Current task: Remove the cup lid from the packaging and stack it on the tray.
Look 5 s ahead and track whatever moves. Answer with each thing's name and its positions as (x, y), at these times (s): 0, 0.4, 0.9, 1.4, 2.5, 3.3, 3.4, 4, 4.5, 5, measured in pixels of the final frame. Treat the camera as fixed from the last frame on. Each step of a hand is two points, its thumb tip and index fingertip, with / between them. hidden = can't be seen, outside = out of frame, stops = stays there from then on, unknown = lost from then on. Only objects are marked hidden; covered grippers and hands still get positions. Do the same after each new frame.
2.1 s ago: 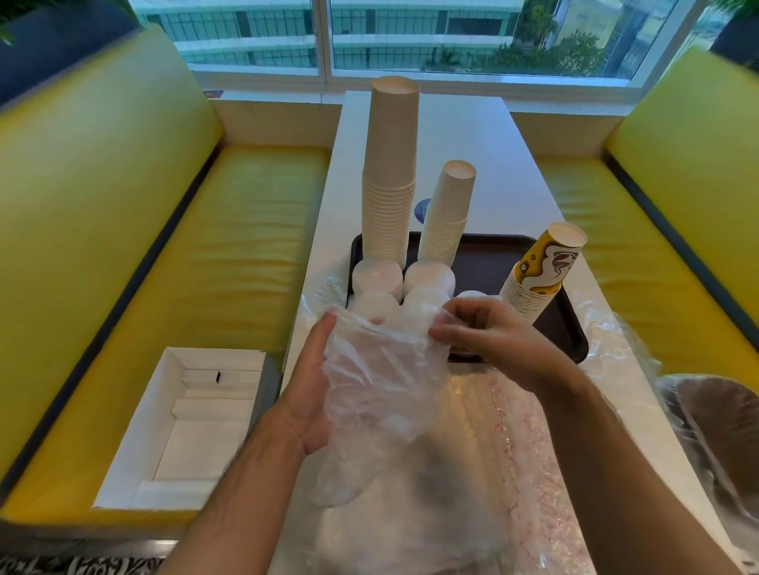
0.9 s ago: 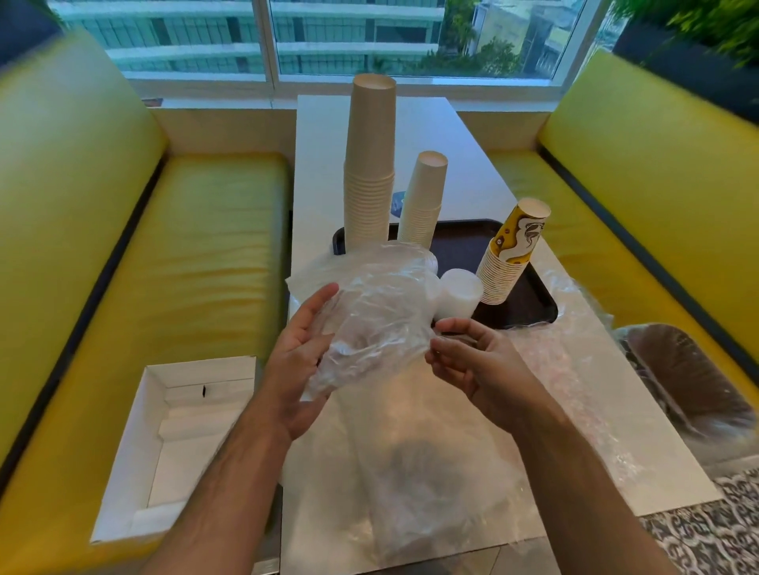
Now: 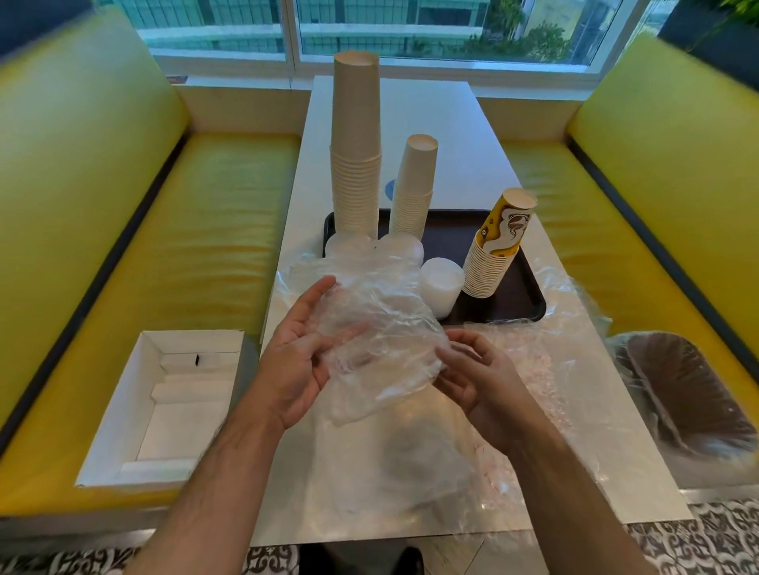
clear plastic bags: (374, 338) (377, 334) (364, 343) (383, 361) (368, 405) (372, 413) (376, 401) (386, 394) (396, 398) (393, 391)
left hand: (337, 345)/(338, 282) (331, 353)/(335, 288) (320, 368)/(324, 294) (335, 385)/(347, 327) (352, 454)/(333, 370) (340, 390)/(338, 349) (341, 390)/(339, 349) (337, 357)/(340, 343) (392, 347)/(410, 318) (389, 325)/(404, 308)
right hand: (437, 350)/(437, 336) (462, 360)/(465, 341) (462, 409)/(455, 365) (424, 368)/(411, 319) (377, 418)/(384, 366) (365, 437)/(363, 390) (346, 466)/(341, 413) (348, 474)/(347, 425) (352, 473)/(349, 433) (348, 468)/(347, 423)

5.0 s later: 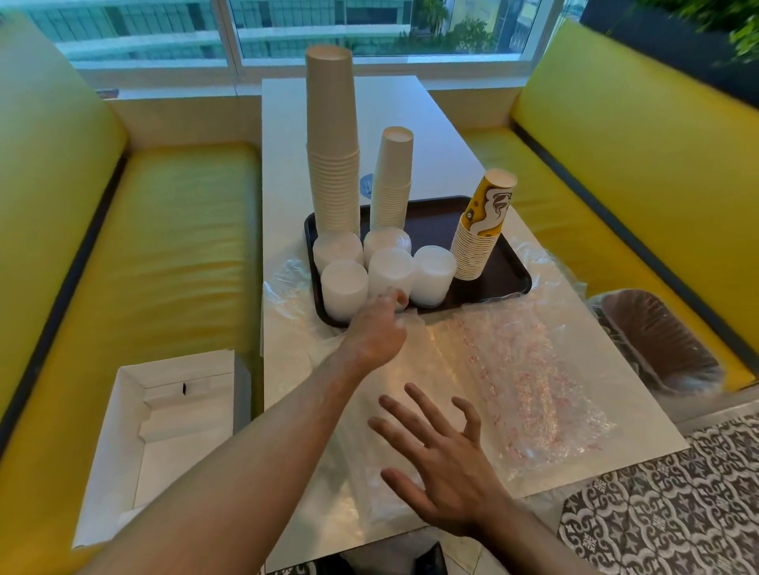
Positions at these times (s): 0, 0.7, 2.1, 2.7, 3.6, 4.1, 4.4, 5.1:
clear plastic bags: (391, 385) (364, 384) stops
tall stack of white paper cups: (333, 145) (333, 145) (333, 145) (333, 145) (340, 149) (377, 144) (395, 139) (416, 139)
short stack of white paper cups: (393, 178) (393, 178) (437, 183) (445, 172) (438, 194) (437, 175) (444, 175) (444, 175)
stack of yellow printed cups: (483, 224) (483, 224) (511, 176) (503, 147) (540, 85) (540, 85) (540, 85) (507, 139)
left hand: (396, 317)/(407, 298) (430, 232)/(436, 222) (443, 144)/(444, 129) (452, 150)/(432, 115) (368, 139)/(292, 103) (401, 136)/(350, 104) (417, 130)/(374, 98) (434, 133)/(393, 100)
right hand: (384, 463)/(373, 420) (492, 256)/(484, 219) (489, 206)/(510, 151) (473, 179)/(493, 143) (417, 149)/(422, 105) (452, 163)/(441, 127) (473, 147)/(476, 99) (484, 155)/(493, 125)

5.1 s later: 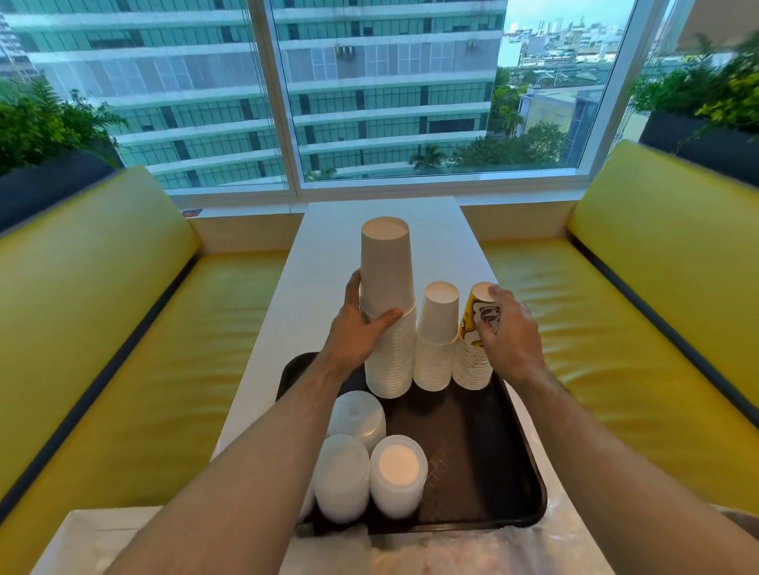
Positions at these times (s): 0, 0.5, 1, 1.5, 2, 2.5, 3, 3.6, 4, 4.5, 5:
clear plastic bags: (326, 555) (326, 555) (326, 555) (326, 555) (326, 555) outside outside outside outside outside outside
left hand: (403, 308)/(364, 267) (404, 331)/(364, 282) (355, 343)/(333, 309) (272, 491)/(278, 468) outside outside outside outside outside outside outside
right hand: (480, 321)/(493, 287) (490, 333)/(494, 287) (489, 337)/(493, 297) (418, 461)/(406, 437) outside outside outside outside outside outside outside

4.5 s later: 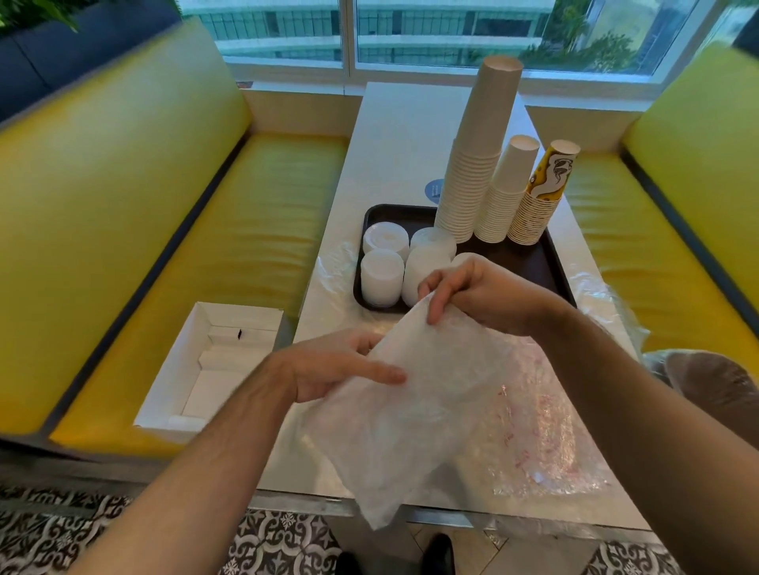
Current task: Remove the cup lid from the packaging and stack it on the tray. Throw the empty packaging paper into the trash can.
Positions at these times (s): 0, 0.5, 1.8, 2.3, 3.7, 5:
clear plastic bags: (403, 403) (411, 351) (426, 360) (437, 364) (434, 352) (727, 406)
left hand: (405, 383)/(423, 370) (397, 345)/(399, 333) (396, 350)/(411, 340) (385, 322)/(413, 332) (409, 387)/(413, 315) (712, 407)/(713, 387)
right hand: (435, 313)/(426, 318) (445, 346)/(430, 326) (452, 348)/(435, 323) (454, 338)/(445, 326) (464, 356)/(449, 320) (735, 430)/(750, 408)

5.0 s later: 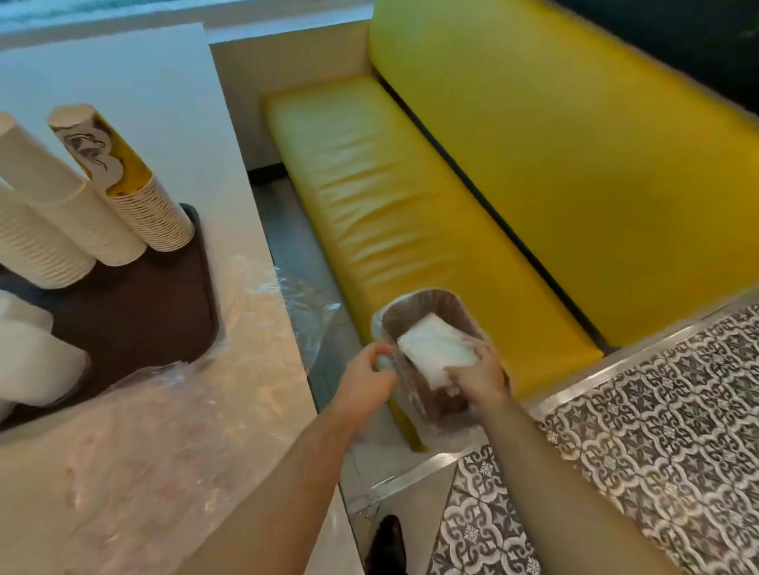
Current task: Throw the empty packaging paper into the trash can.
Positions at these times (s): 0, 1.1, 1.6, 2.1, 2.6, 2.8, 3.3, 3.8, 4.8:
clear plastic bags: (436, 347) (417, 352) (411, 358) (426, 374) stops
red-printed plastic wrappers: (148, 468) (148, 468) (148, 468) (148, 468) (148, 468) (148, 468) (148, 468) (168, 500) (144, 503)
left hand: (393, 376)/(397, 349) (411, 380)/(408, 350) (408, 380)/(404, 347) (406, 360)/(412, 333) (211, 425)/(221, 399) (82, 491)/(77, 469) (63, 516)/(37, 536) (77, 506)/(57, 509) (55, 533)/(52, 470)
right hand: (442, 374)/(456, 340) (420, 376)/(413, 349) (416, 370)/(415, 341) (414, 329)/(411, 309) (266, 387)/(256, 386) (219, 430)/(235, 443) (199, 457)/(223, 457) (203, 462)/(215, 461) (170, 483)/(174, 474)

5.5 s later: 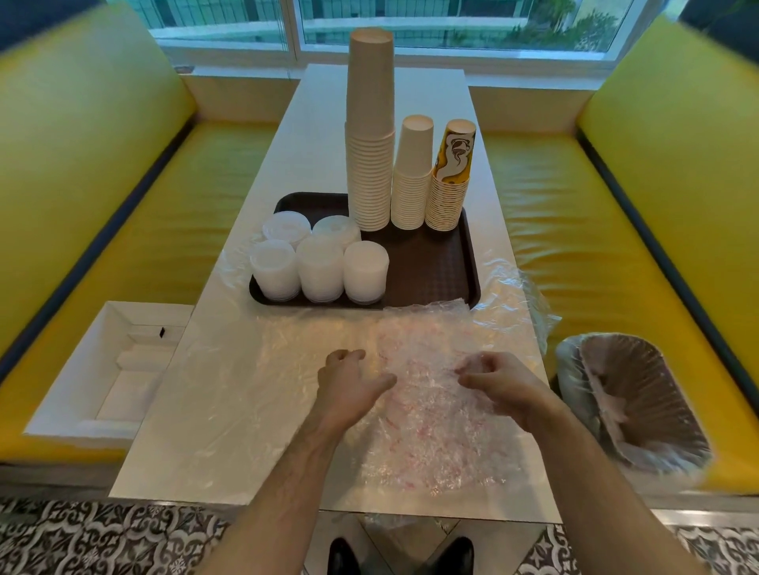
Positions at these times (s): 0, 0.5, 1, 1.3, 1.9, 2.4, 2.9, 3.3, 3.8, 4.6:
red-printed plastic wrappers: (433, 397) (426, 399) (430, 398) (432, 395) (429, 385) (423, 382) (419, 376) (423, 356) (425, 356) (442, 334)
left hand: (395, 372)/(361, 349) (365, 371)/(347, 348) (383, 363)/(377, 327) (403, 363)/(364, 331) (409, 376)/(402, 328) (402, 370)/(393, 336) (388, 347)/(390, 333) (401, 358)/(406, 335) (385, 320)/(400, 307) (349, 282)/(381, 282)
right hand: (460, 381)/(455, 373) (455, 379)/(457, 365) (462, 371)/(457, 366) (463, 375)/(463, 360) (449, 372)/(449, 360) (444, 367)/(445, 358) (452, 359)/(449, 350) (452, 344)/(444, 323) (468, 329)/(464, 302) (475, 298)/(469, 289)

